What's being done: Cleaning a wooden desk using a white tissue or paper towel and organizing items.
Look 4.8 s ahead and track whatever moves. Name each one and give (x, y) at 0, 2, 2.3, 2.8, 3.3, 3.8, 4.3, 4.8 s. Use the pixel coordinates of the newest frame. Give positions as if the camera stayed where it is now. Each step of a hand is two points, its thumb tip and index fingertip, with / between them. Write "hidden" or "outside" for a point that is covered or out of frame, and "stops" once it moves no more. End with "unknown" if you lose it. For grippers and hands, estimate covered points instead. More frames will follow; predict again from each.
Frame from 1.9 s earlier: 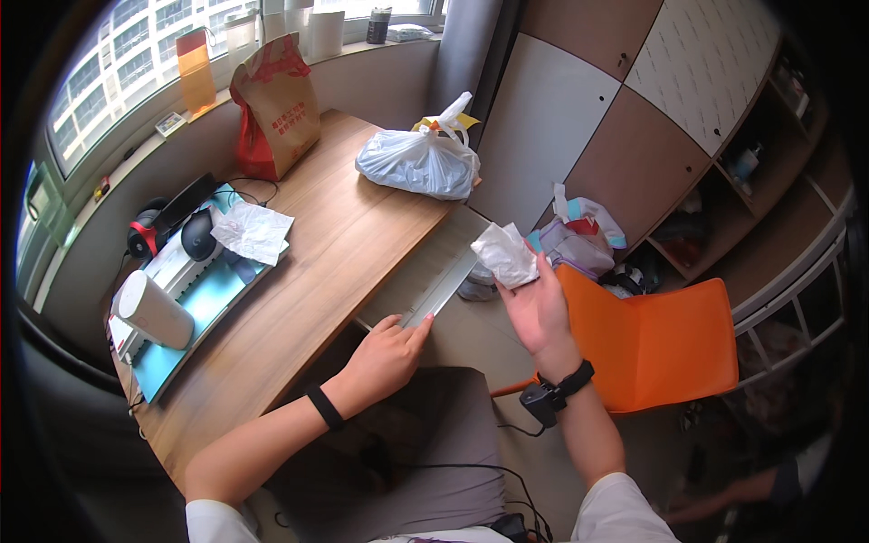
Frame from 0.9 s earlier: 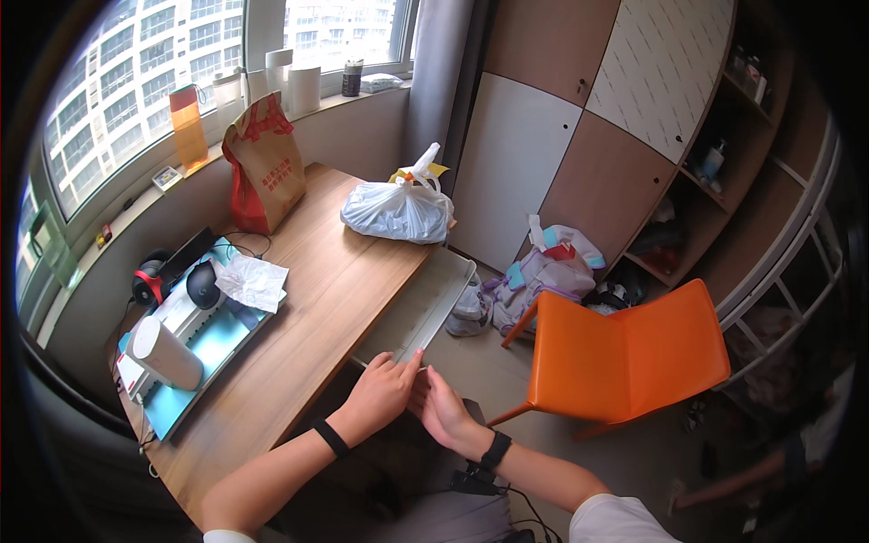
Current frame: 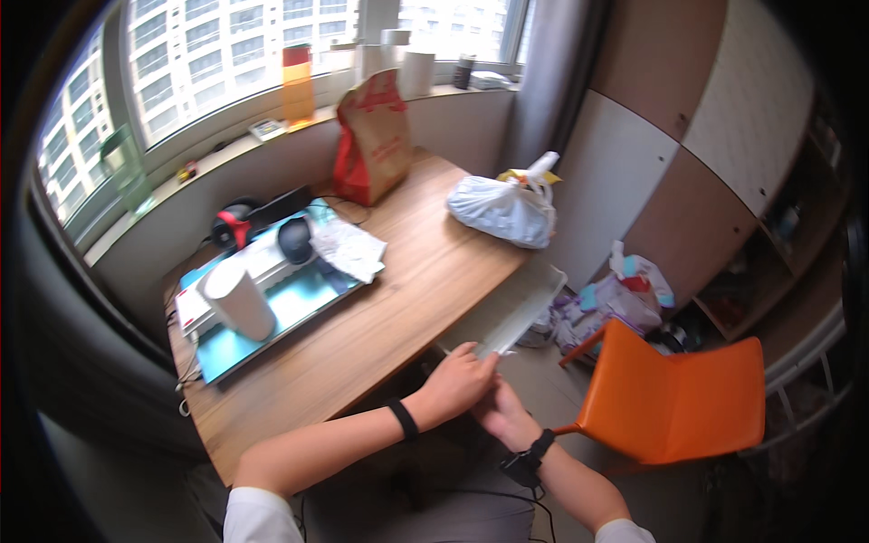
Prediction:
small crumpled white tissue: hidden (496, 387) (479, 397) (470, 391) (431, 378) (424, 357) (439, 384) (452, 278)
shallow grey plastic drawer: (506, 310) (506, 310) (506, 310) (506, 310) (506, 310) (506, 310) (502, 317) (480, 317)
left hand: (495, 375)/(491, 364) (482, 405)/(487, 386) (462, 407)/(465, 402) (454, 428)/(450, 410) (418, 375)/(439, 376) (409, 352)/(422, 345) (421, 378)/(438, 375) (437, 280)/(437, 270)
right hand: (486, 368)/(471, 367) (483, 402)/(492, 382) (484, 405)/(488, 371) (481, 395)/(488, 366) (436, 411)/(437, 373) (507, 412)/(519, 385) (487, 378)/(501, 347) (476, 345)/(475, 325)

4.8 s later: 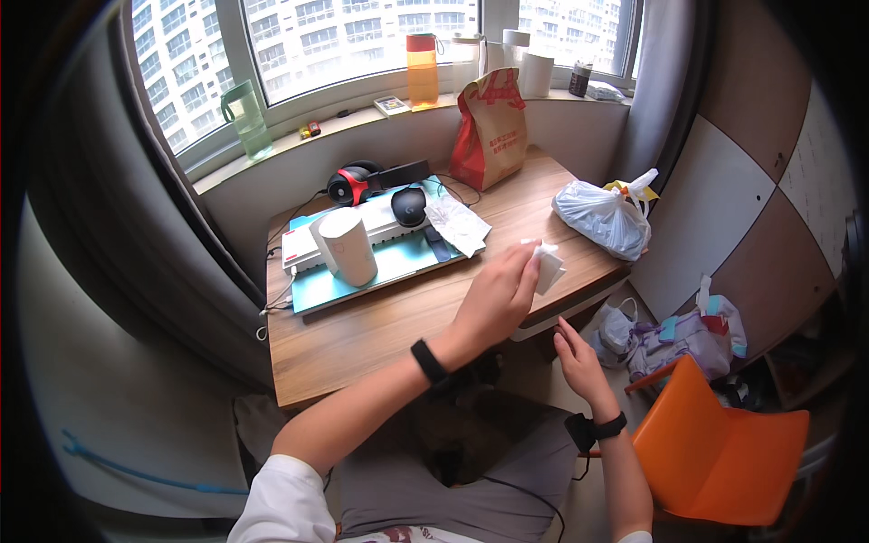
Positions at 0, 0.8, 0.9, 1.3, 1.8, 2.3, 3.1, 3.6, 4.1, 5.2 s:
small crumpled white tissue: (546, 266) (516, 249) stops
square white paper napkin: (458, 224) (462, 224) (458, 230) (308, 345) (263, 345) (302, 363) (356, 343) (298, 366) (299, 366) (311, 367)
left hand: (533, 264)/(534, 257) (461, 251)/(460, 249) (456, 248)/(452, 251) (287, 342)/(293, 323) (236, 330)/(243, 320) (317, 394)/(311, 368) (392, 374)/(377, 324) (343, 401)/(319, 351) (339, 397)/(312, 353) (360, 370)/(336, 340)
right hand: (554, 339)/(557, 321) (565, 400)/(570, 382) (566, 400)/(571, 383) (559, 391)/(563, 374) (535, 393)/(539, 380) (530, 420)/(535, 406) (458, 338)/(447, 317) (399, 349)/(402, 309) stops

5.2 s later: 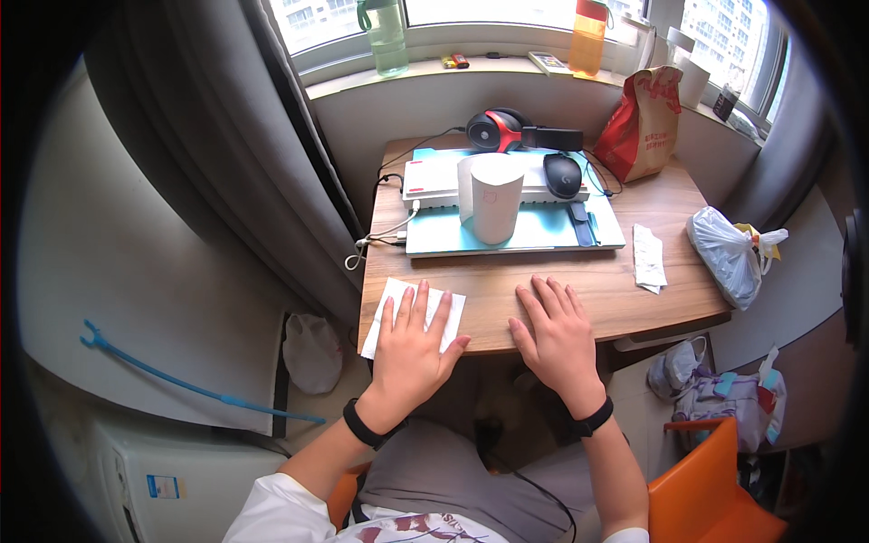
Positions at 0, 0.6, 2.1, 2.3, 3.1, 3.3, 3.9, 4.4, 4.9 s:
square white paper napkin: (414, 320) (395, 318) (422, 312) (428, 312) (389, 312) (389, 292) (387, 324) (446, 316) (476, 311)
left hand: (461, 335)/(444, 295) (448, 348)/(437, 299) (436, 342)/(433, 297) (447, 349)/(447, 301) (395, 333)/(389, 294) (393, 317)/(386, 279) (402, 351)/(392, 311) (458, 352)/(464, 308) (482, 353)/(494, 310)

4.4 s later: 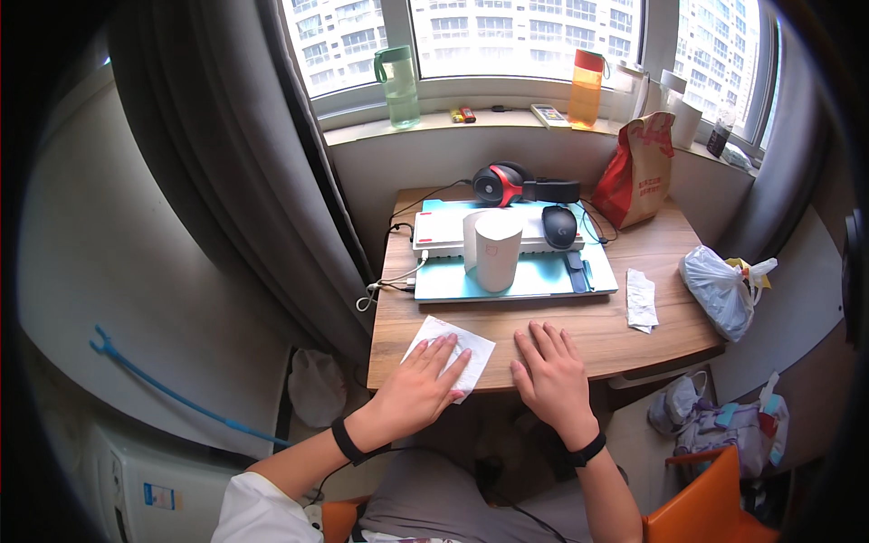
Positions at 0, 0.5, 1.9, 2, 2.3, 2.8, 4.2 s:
square white paper napkin: (449, 357) (477, 353) (507, 353) (515, 354) (601, 350) (540, 358) (533, 371)
left hand: (460, 390)/(466, 350) (482, 392)/(494, 352) (462, 398)/(468, 333) (460, 398)/(464, 334) (459, 397)/(464, 340) (458, 396)/(465, 334) (458, 397)/(463, 333)
right hand: (517, 363)/(524, 334) (516, 365)/(521, 334) (482, 386)/(497, 348) (487, 386)/(500, 347) (573, 379)/(588, 343) (510, 389)/(525, 351) (512, 394)/(523, 355)

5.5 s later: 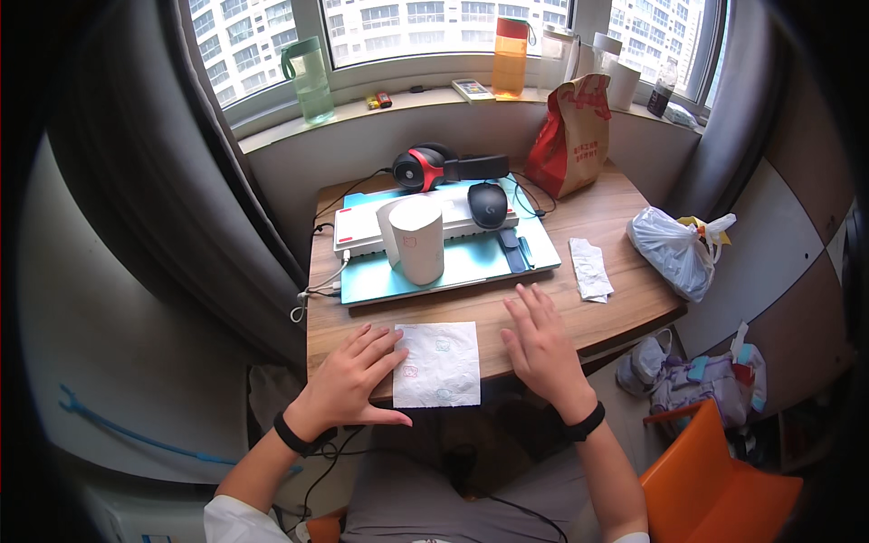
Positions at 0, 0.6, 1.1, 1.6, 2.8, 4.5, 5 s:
square white paper napkin: (437, 364) (414, 365) (361, 361) (382, 369) (415, 365) (349, 374) (401, 366)
left hand: (404, 406)/(407, 349) (435, 389)/(434, 344) (388, 381)/(375, 339) (409, 399)/(405, 354) (429, 395)/(435, 352) (365, 405)/(366, 358) (413, 398)/(427, 352)

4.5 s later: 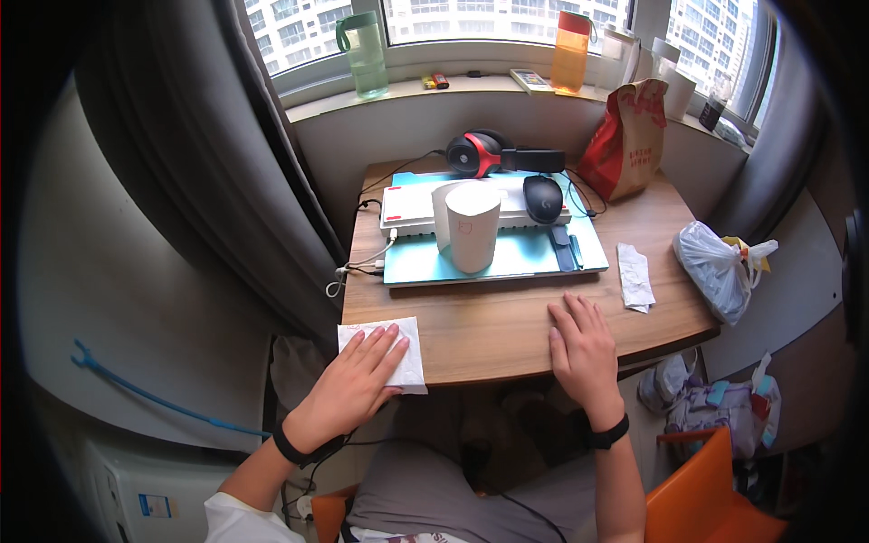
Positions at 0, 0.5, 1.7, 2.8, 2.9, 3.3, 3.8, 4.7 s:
square white paper napkin: (383, 356) (438, 353) (597, 323) (636, 327) (634, 327) (556, 346) (547, 348) (621, 334)
left hand: (395, 389)/(403, 341) (445, 387)/(467, 342) (440, 367)/(450, 333) (450, 369)/(456, 334) (450, 368)/(456, 334) (457, 368)/(458, 332) (458, 370)/(460, 335) (447, 366)/(455, 332)
right hand: (556, 331)/(557, 306) (556, 331)/(557, 307) (553, 346)/(577, 308) (603, 341)/(618, 313) (602, 342)/(618, 314) (516, 377)/(539, 334) (521, 384)/(525, 341) (587, 368)/(607, 317)

